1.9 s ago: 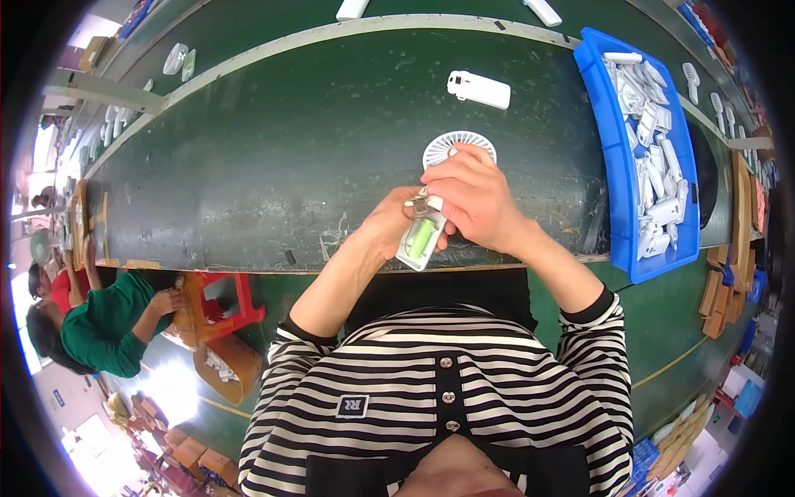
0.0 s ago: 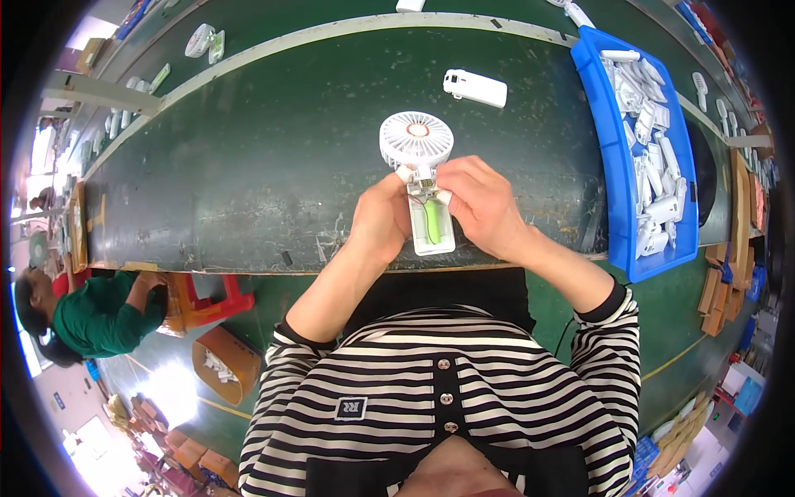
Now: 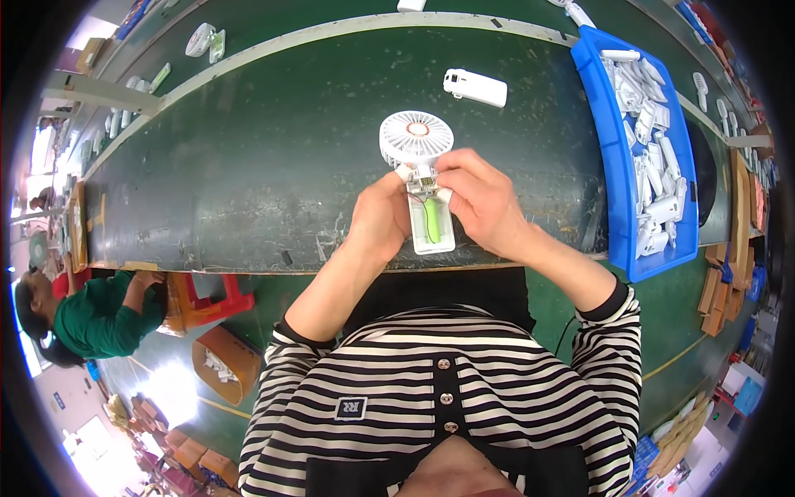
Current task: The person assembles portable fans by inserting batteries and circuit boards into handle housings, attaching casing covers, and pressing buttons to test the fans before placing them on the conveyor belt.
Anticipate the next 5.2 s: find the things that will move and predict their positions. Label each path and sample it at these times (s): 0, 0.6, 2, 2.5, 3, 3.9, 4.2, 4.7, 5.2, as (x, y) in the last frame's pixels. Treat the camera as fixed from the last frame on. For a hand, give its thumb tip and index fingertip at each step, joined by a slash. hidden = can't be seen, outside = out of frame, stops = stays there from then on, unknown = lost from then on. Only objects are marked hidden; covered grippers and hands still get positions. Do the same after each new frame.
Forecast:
white portable fan with green battery: (422, 178) (422, 179) (424, 189) (435, 186) (436, 184) (431, 183) (411, 163) (410, 166) (413, 179)
left hand: (405, 168)/(428, 164) (402, 166)/(431, 162) (424, 201)/(433, 196) (425, 189)/(438, 192) (424, 197)/(439, 193) (429, 185)/(440, 189) (422, 177)/(429, 170) (417, 180)/(423, 170) (419, 185)/(430, 184)
right hand: (452, 192)/(447, 184) (451, 180)/(444, 177) (447, 214)/(442, 204) (455, 205)/(453, 199) (460, 206)/(454, 194) (453, 202)/(450, 195) (445, 200)/(440, 173) (413, 187)/(430, 148) (488, 105)/(486, 74)

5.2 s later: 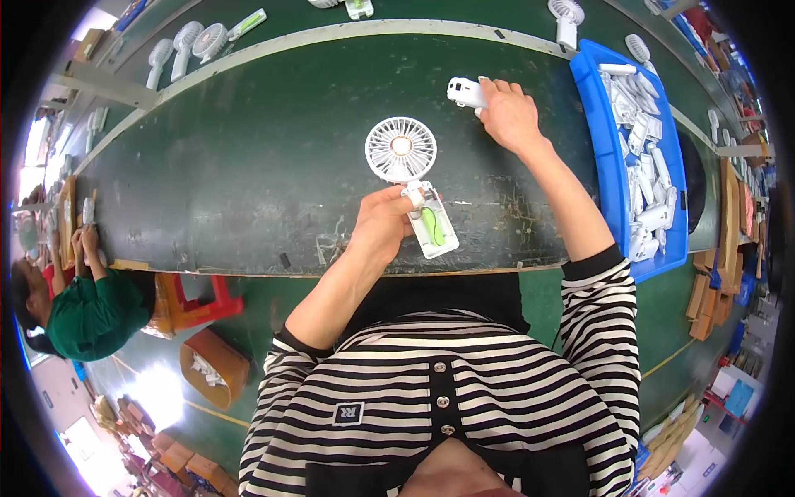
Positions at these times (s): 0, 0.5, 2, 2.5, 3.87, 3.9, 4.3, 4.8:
white handle casing cover: (477, 94) (470, 167) (431, 218) (430, 217) (431, 214) (431, 214) (433, 208) (435, 208)
left hand: (420, 191)/(429, 190) (422, 197)/(432, 194) (423, 185)/(434, 191) (422, 183)/(431, 190) (418, 186)/(427, 178) (418, 185)/(427, 176) (435, 195)/(436, 173) (441, 195)/(440, 175)
right hand: (487, 113)/(487, 83) (475, 186)/(487, 147) (433, 240)/(442, 200) (430, 243)/(439, 204) (419, 219)/(419, 203) (419, 218)/(419, 203) (423, 217)/(425, 197) (427, 215)/(431, 197)

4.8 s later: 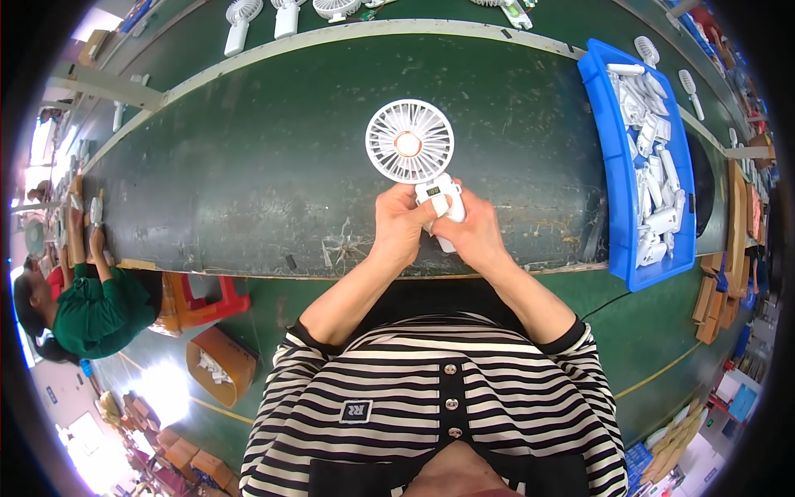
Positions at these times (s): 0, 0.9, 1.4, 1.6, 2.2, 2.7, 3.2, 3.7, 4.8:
white portable fan with green battery: (421, 175) (432, 169) (431, 168) (432, 163) (494, 76) outside (624, 45) stops
white handle casing cover: (442, 211) (476, 211) (478, 210) (478, 210) (541, 108) (580, 60) (604, 30) stops
white portable fan with green battery: (507, 7) (507, 7) (507, 7) (507, 7) (507, 7) (507, 7) (585, 3) outside (553, 182)
white portable fan with green battery: (350, 6) (350, 6) (350, 6) (350, 6) (350, 6) (350, 6) outside (473, 5) (348, 125)
left hand: (448, 199)/(448, 178) (437, 172)/(450, 169) (435, 175)/(445, 168) (441, 180)/(449, 166) (428, 135)/(429, 125) (458, 26)/(465, 17) (471, 24)/(460, 18) (440, 9)/(446, 2) (494, 229)/(480, 178)
right hand: (434, 219)/(438, 200) (436, 207)/(437, 198) (433, 205)/(433, 194) (438, 207)/(432, 191) (477, 128)/(471, 115) (507, 2)/outside (557, 10)/(583, 11) outside (554, 151)/(548, 132)

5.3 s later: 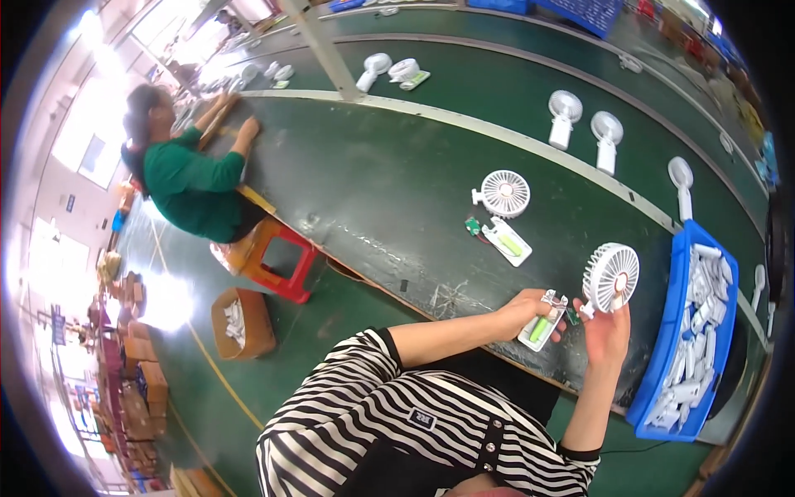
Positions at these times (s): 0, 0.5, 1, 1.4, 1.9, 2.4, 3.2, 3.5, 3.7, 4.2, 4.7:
white portable fan with green battery: (581, 301) (557, 300) (551, 289) (554, 291) (543, 274) (548, 309) (549, 288) (551, 293) stops
left hand: (555, 312)/(565, 308) (547, 296)/(551, 291) (545, 314)/(552, 298) (552, 311)/(558, 300) (549, 272)/(549, 284) (548, 308)/(550, 318) (547, 281)/(556, 291) stops
right hand: (619, 298)/(615, 276) (589, 311)/(582, 290) (575, 282)/(581, 268) (577, 284)/(580, 271) (575, 300)/(588, 280) (550, 315)/(555, 305) (552, 322)/(555, 318) (558, 320)/(561, 314) (563, 318)/(565, 309) stops

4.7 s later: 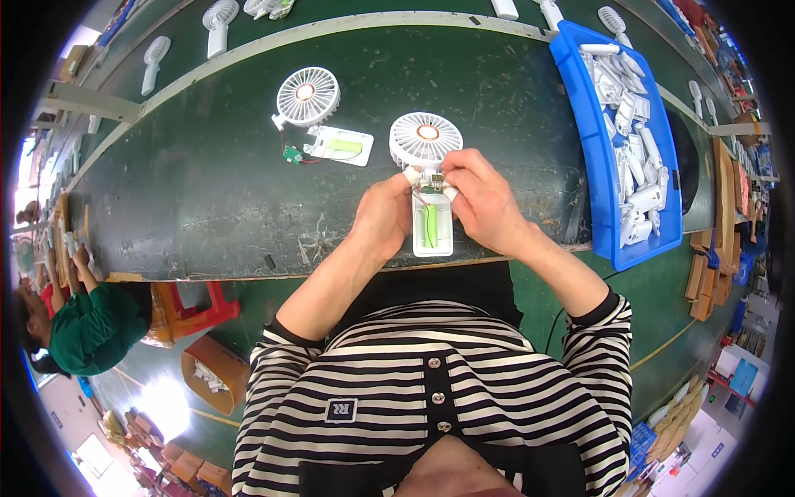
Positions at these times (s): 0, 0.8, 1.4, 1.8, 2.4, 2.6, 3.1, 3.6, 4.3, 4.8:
white portable fan with green battery: (429, 179) (435, 181) (434, 183) (437, 181) (443, 189) (426, 180) (427, 186) (424, 185) (405, 165) (400, 157)
left hand: (413, 171)/(434, 168) (438, 198)/(443, 193) (441, 195)/(444, 198) (439, 192)/(442, 196) (441, 201)/(444, 204) (392, 179)/(423, 188) (422, 206)/(435, 197) (421, 199)/(433, 192) (417, 177)/(424, 167) (412, 172)/(415, 155)
right hand: (459, 190)/(450, 181) (459, 201)/(447, 186) (455, 201)/(445, 187) (457, 196)/(452, 192) (469, 206)/(456, 197) (453, 197)/(442, 186) (451, 204)/(447, 196) (449, 204)/(443, 196) (423, 204)/(444, 158) (417, 193)/(437, 152)

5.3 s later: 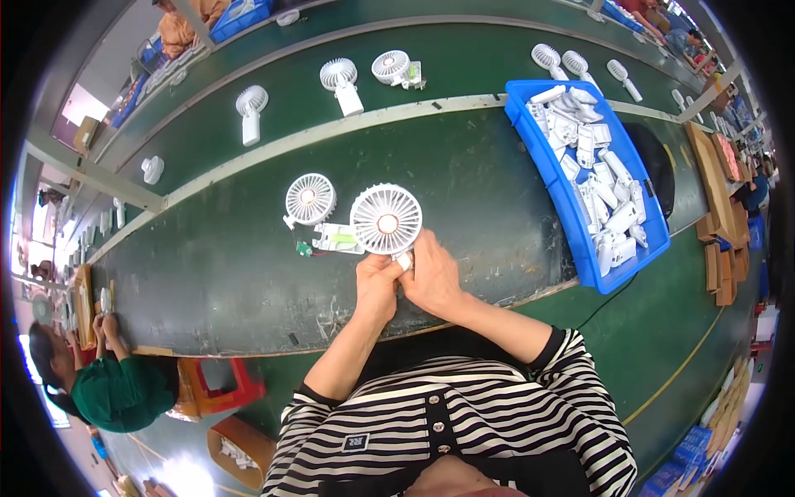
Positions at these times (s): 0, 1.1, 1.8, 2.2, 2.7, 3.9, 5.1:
white portable fan with green battery: (396, 242) (408, 247) (408, 248) (419, 256) (430, 258) stops
white portable fan with green battery: (397, 71) (357, 166) (351, 174) stops
white handle casing cover: hidden hidden hidden (608, 185) (478, 281) (445, 284) (447, 290)
left hand: (407, 257)/(406, 245) (404, 254)/(414, 248) (411, 255)/(419, 253) (422, 260)/(429, 262) (435, 263)/(442, 262) (432, 254)/(445, 262) (434, 263)/(443, 259)
right hand: (407, 263)/(413, 228) (364, 213)/(361, 206) (611, 198)/(601, 177) (613, 198)/(612, 171) (484, 298)/(489, 258) (449, 299)/(452, 262) (445, 295)/(442, 291)

